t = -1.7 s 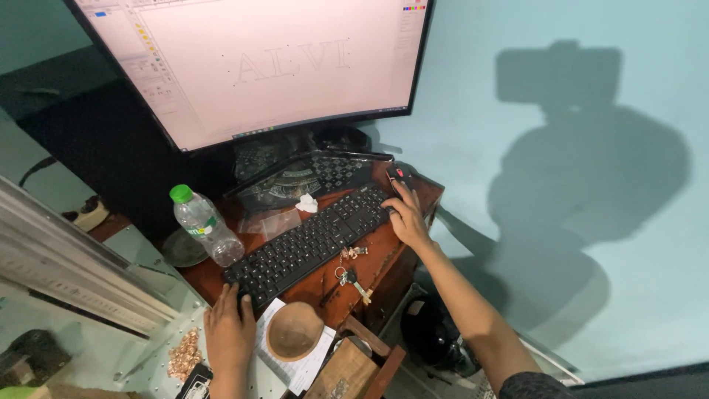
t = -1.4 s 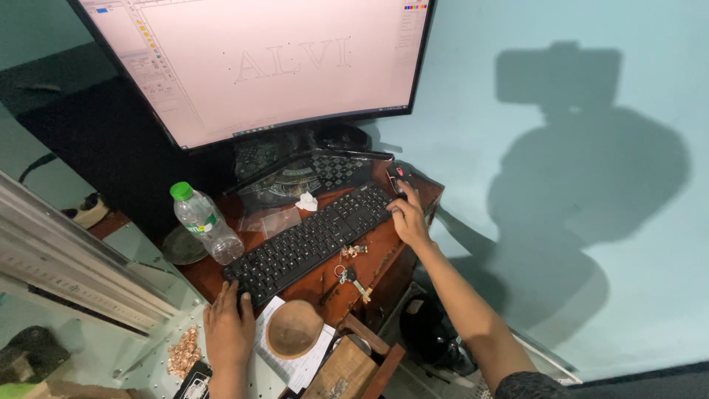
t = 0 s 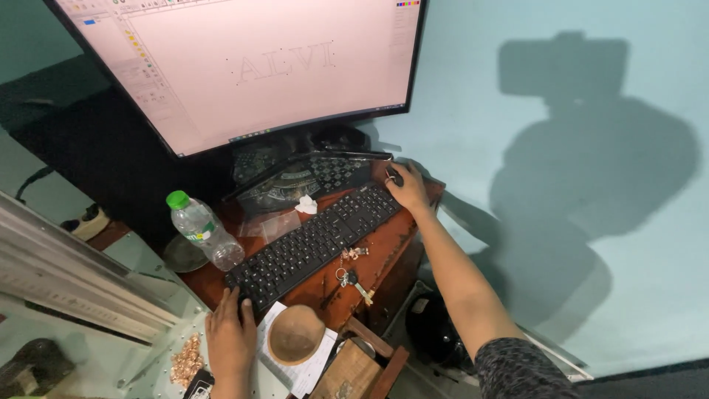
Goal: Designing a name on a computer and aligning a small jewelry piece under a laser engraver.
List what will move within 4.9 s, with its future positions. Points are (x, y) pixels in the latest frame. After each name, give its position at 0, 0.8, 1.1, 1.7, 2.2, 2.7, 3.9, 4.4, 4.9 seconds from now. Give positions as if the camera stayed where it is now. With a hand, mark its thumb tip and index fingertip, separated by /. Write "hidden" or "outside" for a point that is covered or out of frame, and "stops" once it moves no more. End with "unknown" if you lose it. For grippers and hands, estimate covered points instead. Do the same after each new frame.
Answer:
wooden jig with black square plate: (33, 392) (33, 392) (33, 392) (33, 392) (33, 392) (33, 392) outside outside outside
left hand: (247, 303)/(237, 288) (248, 301)/(238, 287) (250, 300)/(238, 286) (244, 292)/(237, 280) outside/(264, 380) outside outside outside outside
right hand: (387, 180)/(390, 163) (392, 181)/(392, 169) (394, 181)/(393, 169) (395, 177)/(400, 166) (402, 168)/(407, 160) outside outside outside outside

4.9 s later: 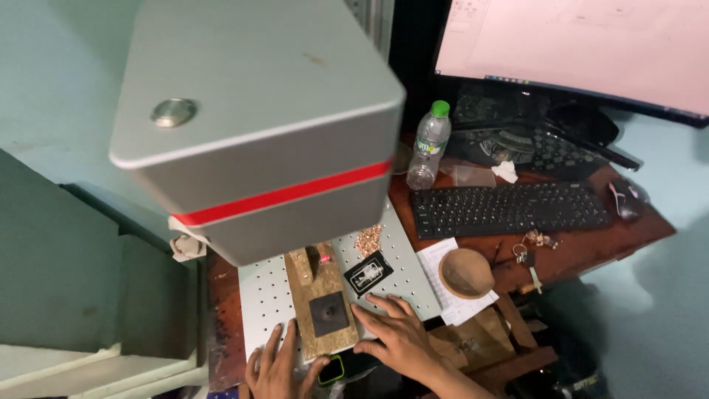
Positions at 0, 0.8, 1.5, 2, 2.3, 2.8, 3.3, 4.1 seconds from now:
wooden jig with black square plate: (321, 295) (326, 290) (326, 290) (326, 290) (326, 290) (323, 305) (327, 321) (328, 328)
left hand: (327, 356)/(292, 323) (326, 360)/(291, 322) (329, 360)/(293, 320) (326, 358)/(289, 321) (328, 359)/(288, 321) (334, 354)/(291, 312) (333, 350)/(296, 315) (331, 359)/(300, 337)
right hand: (354, 345)/(352, 305) outside outside outside (391, 398)/(386, 381) (352, 349)/(352, 292) (352, 352)/(357, 314) (352, 352)/(354, 322)

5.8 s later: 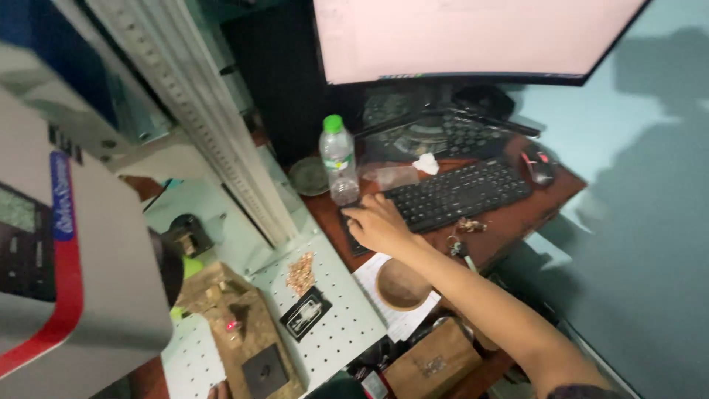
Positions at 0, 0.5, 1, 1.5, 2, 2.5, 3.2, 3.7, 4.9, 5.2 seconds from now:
right hand: (351, 223)/(346, 214) (417, 179)/(417, 181) (543, 160)/(557, 147) (538, 161)/(540, 145) (535, 155)/(536, 145) (535, 156)/(535, 145) (532, 157)/(532, 146) (517, 186)/(537, 146) (535, 165)/(537, 145) (537, 166)/(538, 149)

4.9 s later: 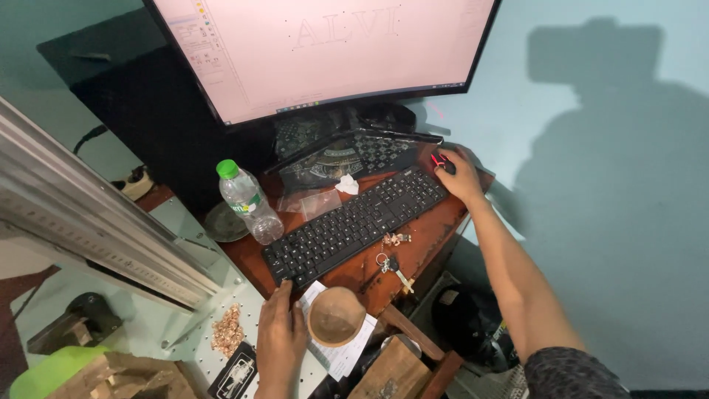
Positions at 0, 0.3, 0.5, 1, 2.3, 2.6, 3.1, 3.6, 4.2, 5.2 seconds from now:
right hand: (439, 168)/(438, 150) (443, 169)/(441, 153) (443, 169)/(442, 152) (439, 183)/(440, 149) (437, 167)/(442, 150) (434, 164)/(440, 148) (443, 166)/(445, 150) stops

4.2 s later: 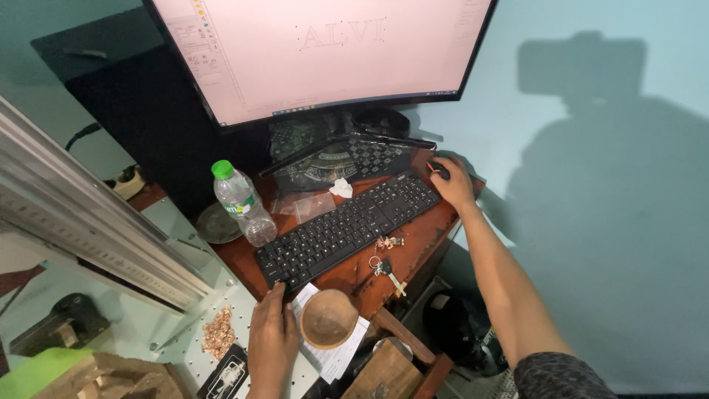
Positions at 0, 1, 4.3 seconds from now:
black and red computer mouse: (439, 170) (436, 171) (412, 158)
left hand: (289, 307)/(282, 283) (292, 305)/(285, 283) outside
right hand: (434, 174)/(433, 159) (433, 173)/(430, 159) outside/(219, 398)

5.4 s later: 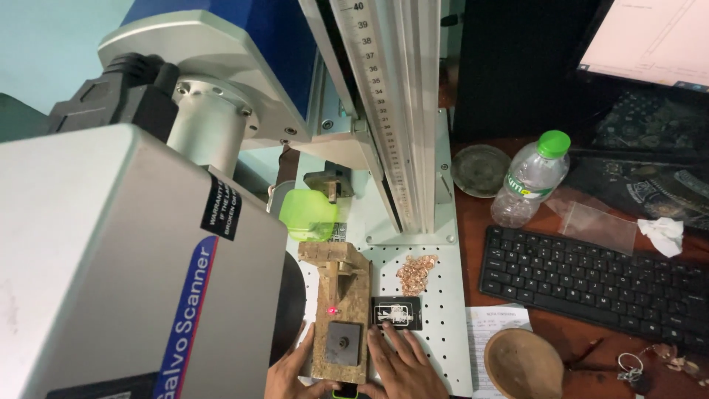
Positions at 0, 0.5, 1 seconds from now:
left hand: (341, 381)/(311, 322) (342, 381)/(312, 325) (338, 382)/(312, 381)

